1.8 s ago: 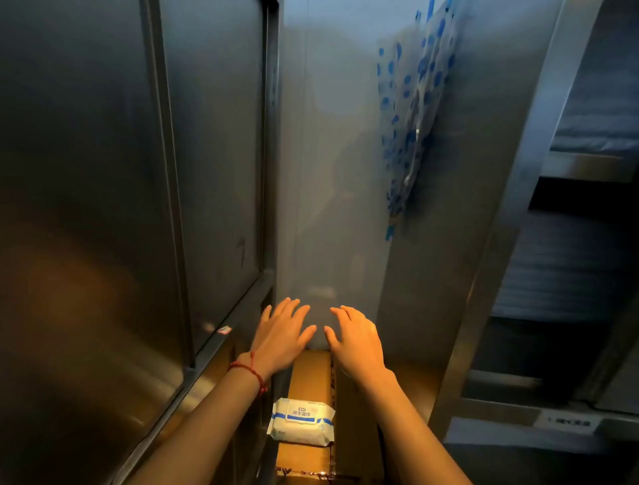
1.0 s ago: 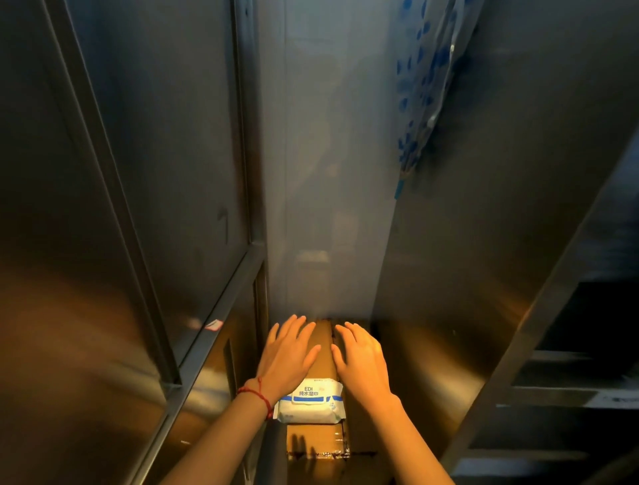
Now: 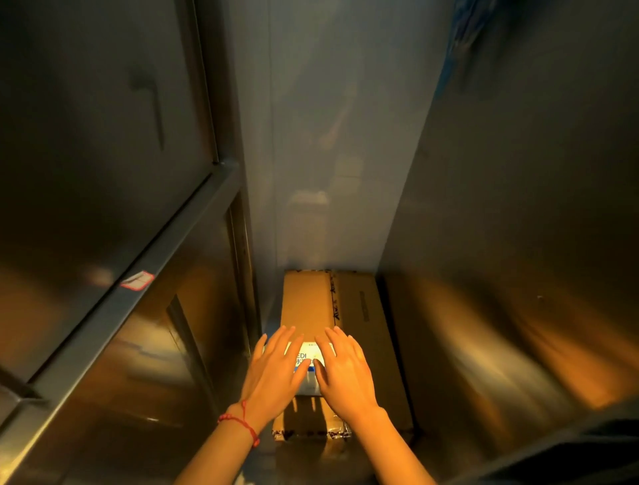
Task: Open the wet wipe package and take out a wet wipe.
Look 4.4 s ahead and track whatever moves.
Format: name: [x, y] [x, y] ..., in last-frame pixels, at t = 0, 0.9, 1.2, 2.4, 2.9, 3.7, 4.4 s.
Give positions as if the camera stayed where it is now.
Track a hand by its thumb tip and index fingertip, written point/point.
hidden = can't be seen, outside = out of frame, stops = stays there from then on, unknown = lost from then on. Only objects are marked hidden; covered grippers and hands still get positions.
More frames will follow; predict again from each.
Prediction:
left hand: [309, 354]/[303, 323] [292, 368]/[288, 342] [286, 395]/[281, 363] [285, 377]/[278, 349] stops
right hand: [311, 359]/[313, 328] [303, 381]/[306, 358] [301, 392]/[300, 363] [298, 410]/[299, 373] [295, 405]/[299, 371] [298, 390]/[299, 356] [301, 392]/[297, 360]

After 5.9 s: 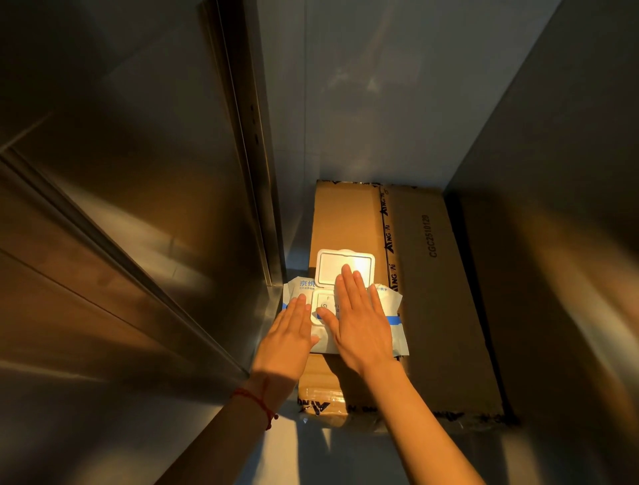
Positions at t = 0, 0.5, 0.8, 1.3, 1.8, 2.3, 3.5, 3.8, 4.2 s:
left hand: [317, 328]/[307, 290] [317, 329]/[307, 291] [317, 329]/[307, 291] [318, 329]/[307, 291] [328, 322]/[311, 276] [333, 324]/[319, 271] [331, 322]/[322, 275] [334, 322]/[323, 273] [335, 325]/[323, 274]
right hand: [322, 308]/[338, 266] [318, 305]/[339, 268] [319, 302]/[336, 270] [323, 298]/[338, 270] [323, 301]/[337, 271] [323, 302]/[337, 271] [324, 310]/[326, 287] [328, 345]/[334, 312] [333, 342]/[338, 309]

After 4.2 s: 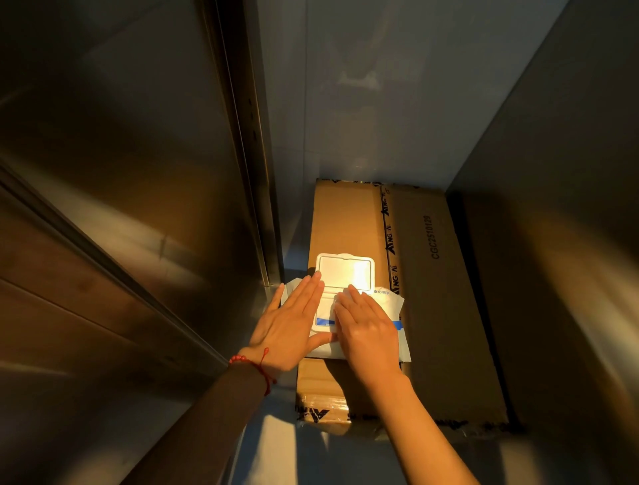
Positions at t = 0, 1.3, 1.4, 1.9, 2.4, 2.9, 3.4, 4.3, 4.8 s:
right hand: [333, 346]/[338, 311] [370, 343]/[373, 310] [374, 343]/[377, 311] [385, 338]/[387, 313] [387, 317]/[393, 317] [392, 347]/[392, 317] [393, 342]/[392, 315] [373, 352]/[373, 311] [379, 356]/[383, 321]

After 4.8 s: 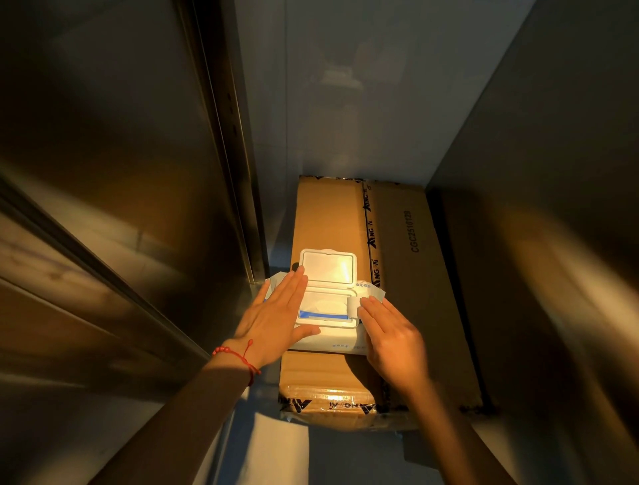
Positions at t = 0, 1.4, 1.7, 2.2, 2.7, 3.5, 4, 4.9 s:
right hand: [361, 348]/[364, 314] [370, 346]/[368, 312] [370, 346]/[370, 310] [348, 339]/[351, 297] [320, 335]/[318, 295] [321, 354]/[324, 307] [316, 324]/[314, 291] [322, 334]/[321, 303]

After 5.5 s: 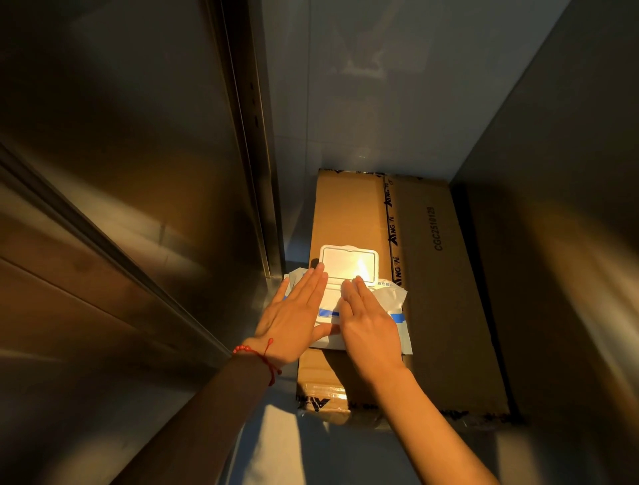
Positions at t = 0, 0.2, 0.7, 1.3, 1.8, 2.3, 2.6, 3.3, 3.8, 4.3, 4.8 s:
right hand: [351, 353]/[352, 318] [353, 355]/[353, 322] [344, 319]/[344, 291] [337, 314]/[338, 280] [348, 350]/[353, 312] [347, 359]/[348, 318] [351, 358]/[355, 313] [346, 353]/[351, 311] [342, 341]/[352, 299] [348, 343]/[349, 310] [350, 339]/[354, 305]

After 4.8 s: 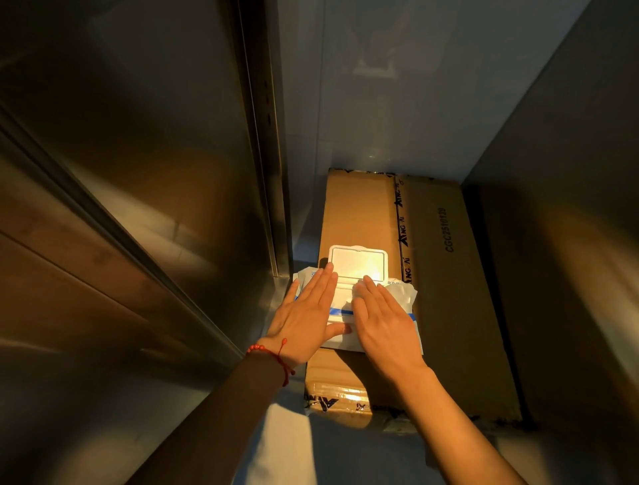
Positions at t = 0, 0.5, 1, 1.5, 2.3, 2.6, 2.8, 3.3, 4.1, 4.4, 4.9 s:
right hand: [359, 340]/[364, 306] [357, 343]/[364, 301] [355, 344]/[362, 305] [352, 348]/[363, 297] [351, 332]/[356, 291] [351, 323]/[356, 287] [351, 314]/[356, 285] [352, 303]/[356, 278] [353, 289]/[356, 270] [354, 280]/[357, 267] [357, 266]/[359, 262]

